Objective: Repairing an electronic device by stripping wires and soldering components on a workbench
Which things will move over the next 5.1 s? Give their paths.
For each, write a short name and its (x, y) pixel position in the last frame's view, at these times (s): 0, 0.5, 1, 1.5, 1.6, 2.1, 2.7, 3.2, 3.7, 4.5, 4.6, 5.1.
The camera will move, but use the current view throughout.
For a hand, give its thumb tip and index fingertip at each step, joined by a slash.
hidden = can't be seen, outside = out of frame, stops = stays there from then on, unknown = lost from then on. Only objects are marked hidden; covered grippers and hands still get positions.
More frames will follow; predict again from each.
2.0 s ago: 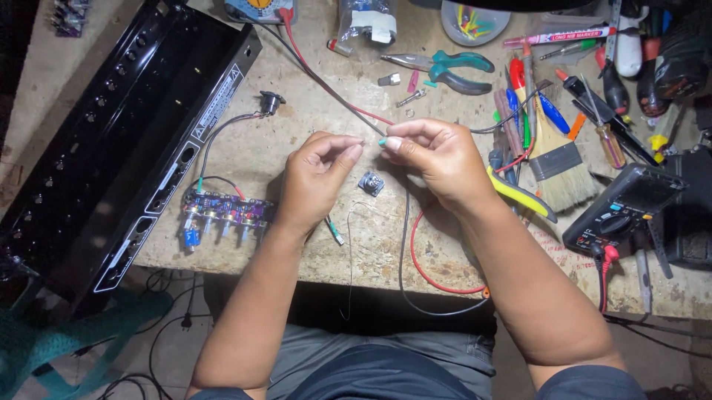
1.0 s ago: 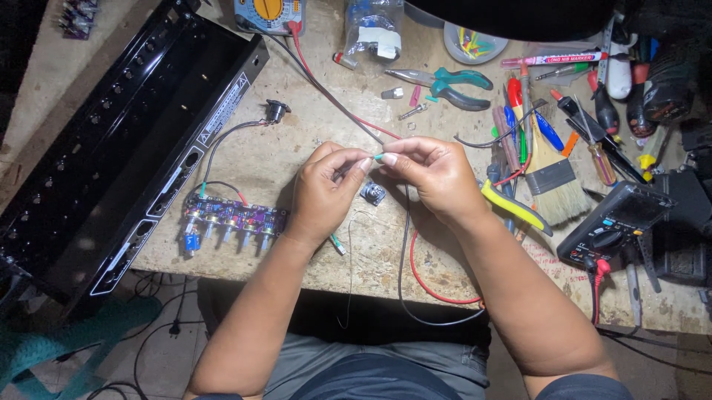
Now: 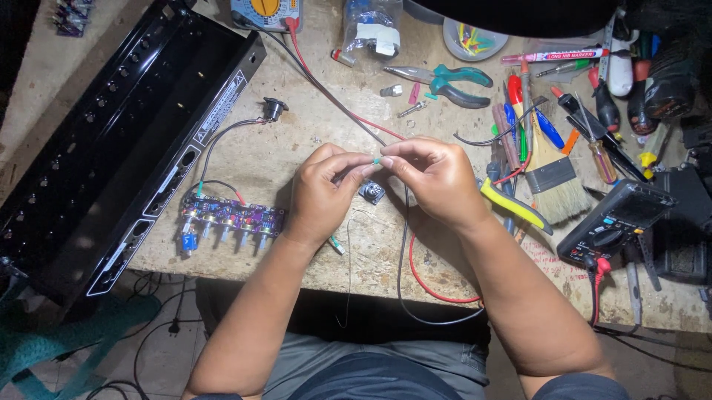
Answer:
short black cable with white plug: (333, 238) (332, 235) (331, 232) (326, 239) (325, 243) (327, 203) (327, 253) (331, 238) (342, 234) stops
green heat-shrink sleeve: (377, 161) (375, 167) (370, 176) (369, 168) (369, 170) (337, 193) (337, 198) (337, 201) (348, 198) stops
black square XLR socket: (372, 192) (372, 192) (372, 192) (372, 192) (372, 192) (372, 192) (375, 178) (377, 173) stops
left hand: (371, 165)/(374, 155) (375, 173)/(372, 157) (377, 178)/(369, 155) (372, 173)/(369, 156) (375, 174)/(372, 158) (355, 185)/(356, 177) (349, 180)/(354, 179) (343, 177)/(348, 179) stops
right hand: (386, 160)/(381, 153) (387, 169)/(381, 156) (382, 175)/(373, 163) (383, 174)/(379, 160) (382, 172)/(378, 163) (386, 205)/(375, 172) (372, 189)/(379, 167) (368, 196)/(380, 158) (366, 190)/(385, 159) stops

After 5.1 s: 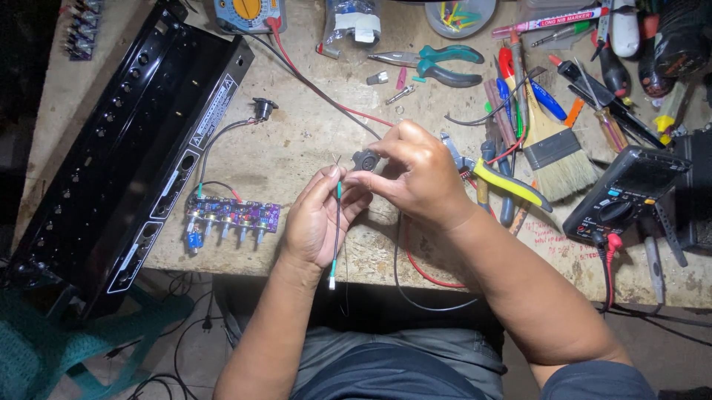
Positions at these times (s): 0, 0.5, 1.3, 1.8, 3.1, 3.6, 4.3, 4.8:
short black cable with white plug: (337, 228) (334, 267) (322, 210) (329, 246) (299, 267) stops
green heat-shrink sleeve: (339, 190) hidden hidden hidden hidden hidden (334, 205) (332, 204)
black square XLR socket: (366, 160) (376, 172) (360, 172) stops
left hand: (334, 173)/(342, 172) (348, 173)/(351, 172) (349, 186)/(350, 178) (345, 179)/(345, 175) (349, 187)/(353, 185) (349, 188)/(352, 187) stops
right hand: (351, 175)/(367, 151) (366, 187)/(362, 154) (355, 183)/(358, 174) (649, 215)/(664, 186) outside (505, 242)/(508, 234) (492, 244)/(497, 236) (505, 247)/(506, 240)

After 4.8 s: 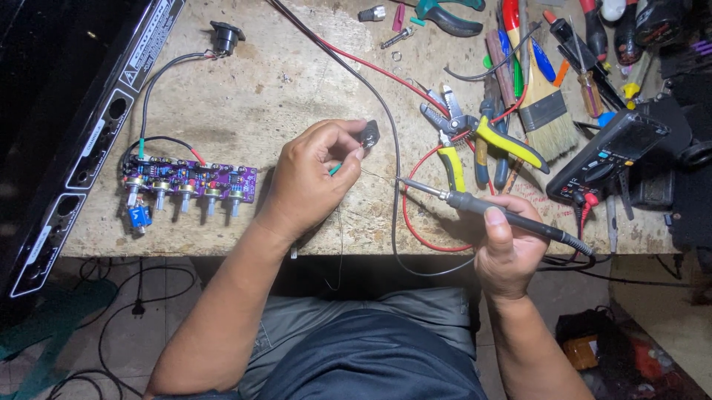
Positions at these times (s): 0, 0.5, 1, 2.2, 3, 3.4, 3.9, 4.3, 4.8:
soldering iron: (492, 210) (491, 210) (491, 209) (484, 154) (480, 170) (470, 202) (467, 204) stops
right hand: (505, 211)/(501, 204) (503, 211)/(499, 205) (504, 209)/(502, 202) (480, 147)/(475, 147) (479, 175)/(481, 157) (440, 201)/(456, 185) (441, 200)/(450, 185) (438, 203)/(447, 187) (436, 204)/(442, 190)

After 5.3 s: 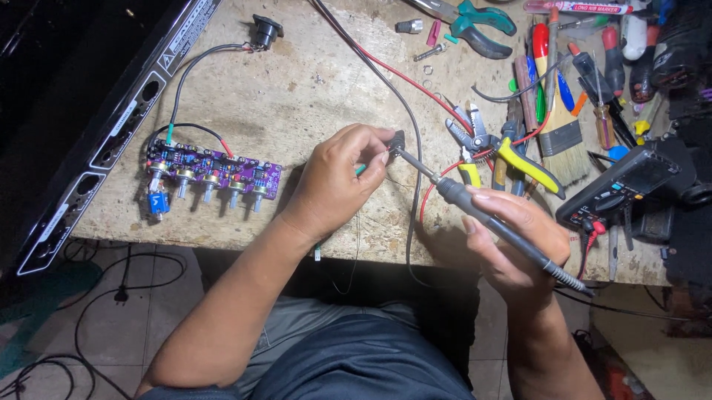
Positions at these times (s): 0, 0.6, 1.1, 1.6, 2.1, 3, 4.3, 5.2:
short black cable with white plug: (318, 249) (318, 250) (320, 250) (325, 247) (327, 245) (332, 232) (342, 184) (342, 184)
soldering iron: (489, 220) (489, 223) (513, 226) (519, 192) (523, 199) (534, 209) (521, 188) (591, 187)
left hand: (381, 155)/(381, 156) (381, 155)/(381, 158) (379, 159)/(381, 159) (381, 153)/(382, 154) (381, 153)/(383, 153) (381, 144)/(381, 137) (411, 194)/(406, 190) (411, 211)/(409, 206)
right hand: (465, 217)/(474, 201) (464, 221)/(473, 205) (490, 227)/(506, 204) (508, 198)/(516, 171) (518, 210)/(527, 186) (537, 222)/(535, 195) (536, 193)/(519, 180) (565, 169)/(593, 153)

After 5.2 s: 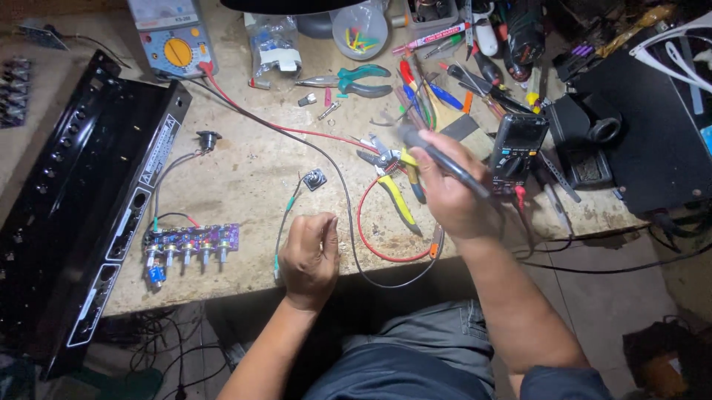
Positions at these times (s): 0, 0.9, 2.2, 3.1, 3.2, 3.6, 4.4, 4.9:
soldering iron: (443, 161) (661, 240) (679, 231) (687, 255) (688, 266) (590, 248) (383, 196) (380, 198)
left hand: (333, 225)/(331, 221) (342, 226)/(341, 222) (342, 228)/(340, 224) (316, 231)/(319, 238) (309, 233)/(316, 242) (277, 240)/(285, 239) (276, 188)/(273, 189) (281, 191)/(278, 191)
right hand: (418, 155)/(429, 138) (644, 227)/(647, 215) (665, 216)/(667, 214) (672, 239)/(672, 232) (696, 261)/(681, 255) (601, 255)/(592, 243) (383, 194)/(388, 186) (380, 194)/(386, 185)

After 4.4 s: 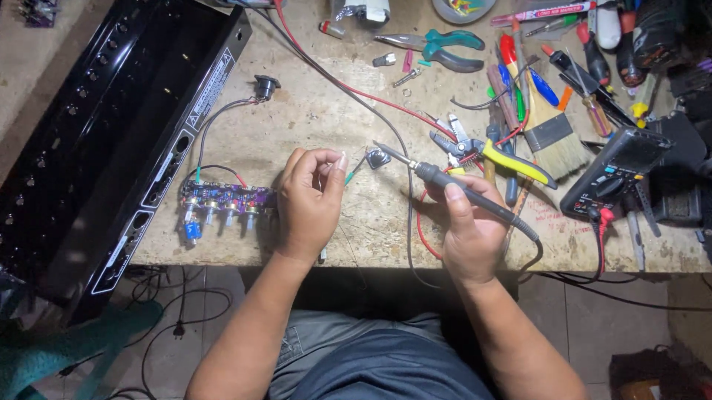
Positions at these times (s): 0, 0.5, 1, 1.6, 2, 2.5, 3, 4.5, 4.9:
soldering iron: (456, 188) (450, 189) (458, 194) (427, 168) (446, 201) (444, 197) (444, 198) (457, 198) (405, 125)
thin solder wire: (345, 228) (345, 236) (347, 239) (337, 242) (349, 234) (351, 235) (351, 236) (333, 238) (354, 255)
left hand: (340, 159)/(337, 159) (345, 162)/(341, 162) (350, 166)/(347, 167) (350, 177)/(347, 179) (347, 164)/(341, 164) (346, 162)/(341, 160) (346, 161)/(341, 159) (323, 158)/(319, 144) (361, 170)/(356, 162)
right hand: (458, 186)/(463, 177) (453, 185)/(459, 176) (452, 200)/(461, 185) (406, 184)/(400, 180) (443, 204)/(446, 181) (456, 199)/(452, 181) (450, 202)/(446, 185) (455, 196)/(455, 173) (384, 177)/(385, 141)

